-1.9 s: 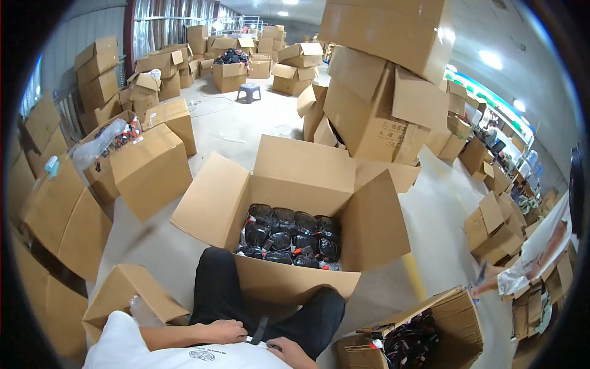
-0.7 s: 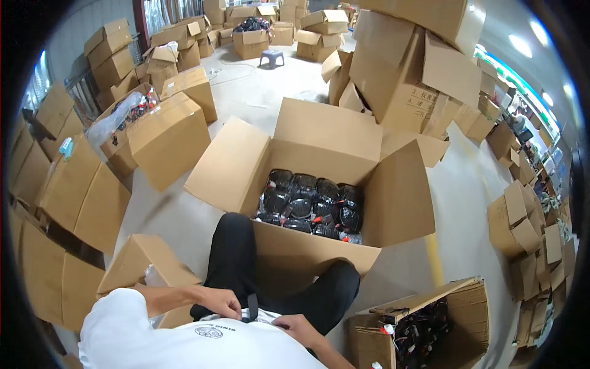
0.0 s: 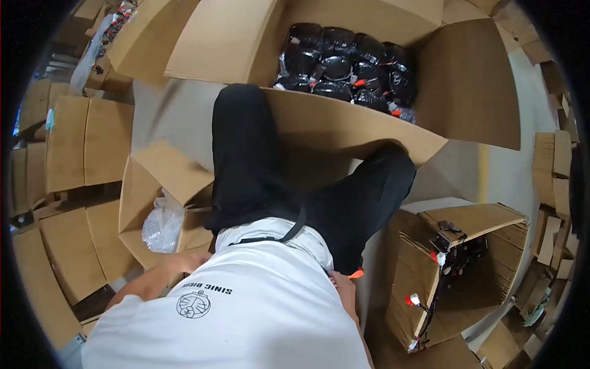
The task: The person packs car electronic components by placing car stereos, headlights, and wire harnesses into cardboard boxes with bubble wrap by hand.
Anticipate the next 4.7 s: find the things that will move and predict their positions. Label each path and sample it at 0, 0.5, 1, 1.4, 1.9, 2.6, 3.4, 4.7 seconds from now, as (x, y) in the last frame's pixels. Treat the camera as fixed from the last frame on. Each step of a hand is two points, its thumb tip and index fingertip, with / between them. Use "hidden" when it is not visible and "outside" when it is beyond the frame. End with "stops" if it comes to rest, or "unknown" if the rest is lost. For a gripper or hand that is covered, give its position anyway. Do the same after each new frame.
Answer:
black electronic unit with cable: hidden hidden hidden hidden hidden (480, 287) (502, 264) hidden
left hand: (213, 278)/(218, 272) (209, 250)/(217, 253) (207, 249)/(207, 259) (196, 243)/(193, 246) (274, 219)/(280, 222) (351, 203)/(358, 204) (506, 248)/(493, 269) unknown
right hand: (328, 286)/(327, 277) (333, 303)/(332, 298) (328, 312)/(322, 302) (324, 315)/(322, 313) (444, 294)/(444, 296) (488, 305)/(488, 301) (476, 346)/(475, 345) (502, 273)/(508, 264)

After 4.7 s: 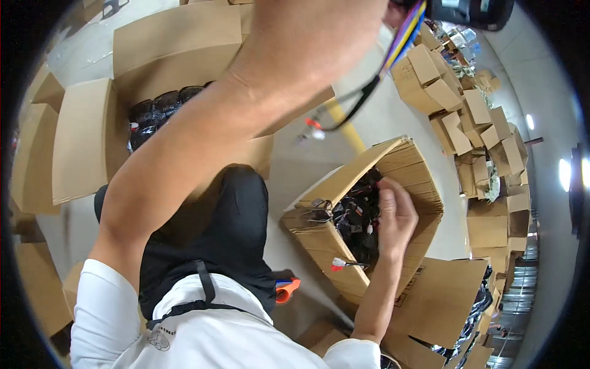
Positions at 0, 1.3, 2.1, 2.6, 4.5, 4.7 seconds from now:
black electronic unit with cable: (466, 11) (232, 135) (208, 150) (215, 136) stops
clear bubble wrap sheet: (116, 329) (116, 329) (116, 329) (133, 323) (97, 278) (94, 259)
left hand: outside (182, 141)/(183, 136) (149, 127)/(143, 127) (114, 332)/(117, 341) (71, 327)/(57, 312) (103, 311)/(96, 295)
right hand: (387, 190)/(389, 179) (255, 141)/(262, 133) (239, 148)/(239, 140) (239, 130)/(242, 124) (71, 218)/(64, 208) (88, 227)/(93, 218)

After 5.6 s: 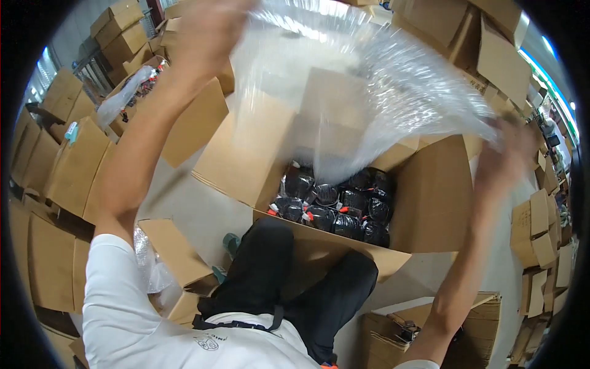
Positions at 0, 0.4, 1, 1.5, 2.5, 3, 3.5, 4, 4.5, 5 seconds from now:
clear bubble wrap sheet: (360, 92) (339, 179) (349, 197) (338, 193) stops
black electronic unit with cable: hidden hidden hidden hidden hidden outside (422, 362) outside (431, 347) (350, 257)
left hand: (247, 39)/(250, 38) (289, 195)/(286, 195) (295, 221)/(295, 214) (290, 198)/(285, 199) (281, 179)/(276, 182) (279, 188)/(277, 191) (283, 190)/(284, 189) (281, 187)/(282, 188) (448, 322)/(494, 259) (378, 159)/(379, 184)
right hand: (464, 141)/(462, 131) (386, 225)/(387, 227) (365, 230)/(368, 228) (450, 330)/(451, 326) (417, 344)/(420, 344) (459, 359)/(455, 361) (440, 366)/outside unknown

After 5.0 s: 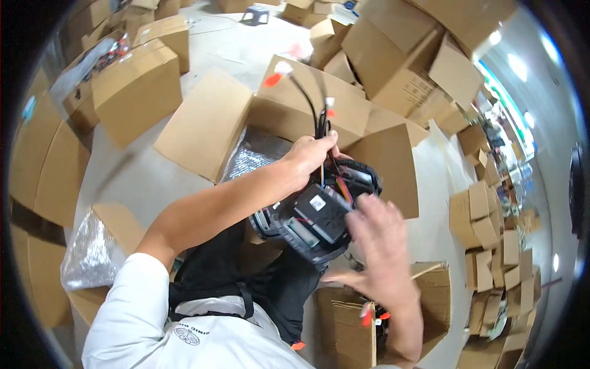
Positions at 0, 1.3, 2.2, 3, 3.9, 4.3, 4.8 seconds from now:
black electronic unit with cable: hidden (446, 103) (257, 141) (259, 132) stops
black electronic unit with cable: hidden hidden hidden (289, 216) (285, 181) (286, 193) (298, 204)
black electronic unit with cable: (315, 220) (276, 229) (268, 211) (256, 183) (263, 232) (256, 254) (266, 260)
left hand: (339, 135)/(340, 156) (312, 232)/(299, 240) (276, 182)/(281, 194) (200, 164)/(212, 192) (239, 197)/(255, 227) (287, 212)/(296, 215) (298, 235)/(298, 222)
right hand: (337, 265)/(357, 209) (476, 104)/(462, 99) (273, 146)/(278, 149) (291, 226)/(302, 217) (322, 225)/(321, 219) (303, 246)/(294, 250) (277, 260)/(290, 251)

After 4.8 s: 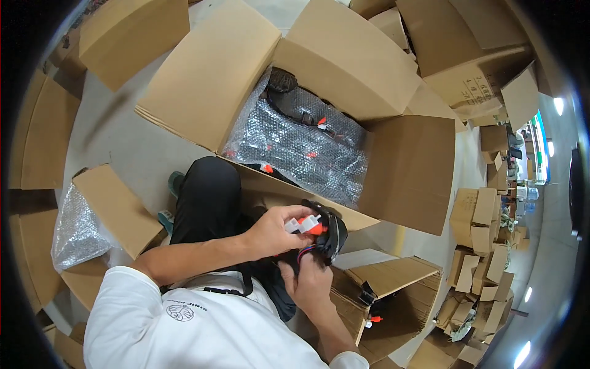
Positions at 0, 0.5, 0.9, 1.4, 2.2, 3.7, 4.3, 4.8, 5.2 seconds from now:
black electronic unit with cable: (329, 231) (329, 237) (508, 210) (350, 98) (306, 98) stops
black electronic unit with cable: hidden hidden hidden hidden hidden (336, 228) (436, 109) (347, 107) (335, 113)
black electronic unit with cable: (272, 266) (274, 268) (289, 256) (280, 251) (272, 248) (301, 191) (187, 119) (193, 125) (228, 139)
left hand: (314, 244)/(316, 221) (307, 255)/(325, 228) (311, 230)/(322, 214) (300, 230)/(312, 222) (304, 190)/(320, 189) (287, 207)/(311, 189) (166, 135)/(215, 125) (168, 136)/(215, 127) (219, 160)/(220, 131)
right hand: (284, 261)/(300, 254) (347, 267)/(318, 242) (502, 240)/(504, 212) (353, 107)/(355, 108) (308, 123)/(301, 120) (354, 221)/(334, 207) (469, 144)/(457, 122) (361, 112)/(353, 109) (341, 116)/(344, 125)

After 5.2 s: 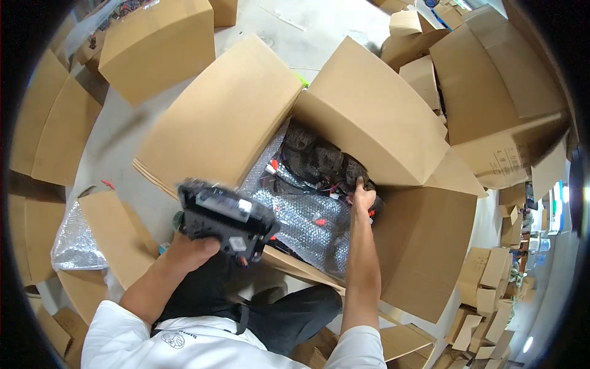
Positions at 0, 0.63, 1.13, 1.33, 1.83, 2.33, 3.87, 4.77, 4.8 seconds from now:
black electronic unit with cable: (226, 220) (389, 208) (372, 188) stops
bunch of black wired electronic units: hidden hidden hidden hidden outside (357, 357) hidden outside outside
left hand: (213, 243)/(221, 205) (325, 248)/(337, 210) (322, 241)/(328, 210) (327, 253)/(337, 230) (301, 273)/(307, 258) (304, 273)/(309, 261) (362, 313)/(368, 295) outside outside
right hand: (360, 179)/(362, 187) (400, 220)/(387, 210) (363, 197)/(382, 196) (357, 195)/(366, 197) outside/(396, 360) (360, 350)/(365, 346) unknown

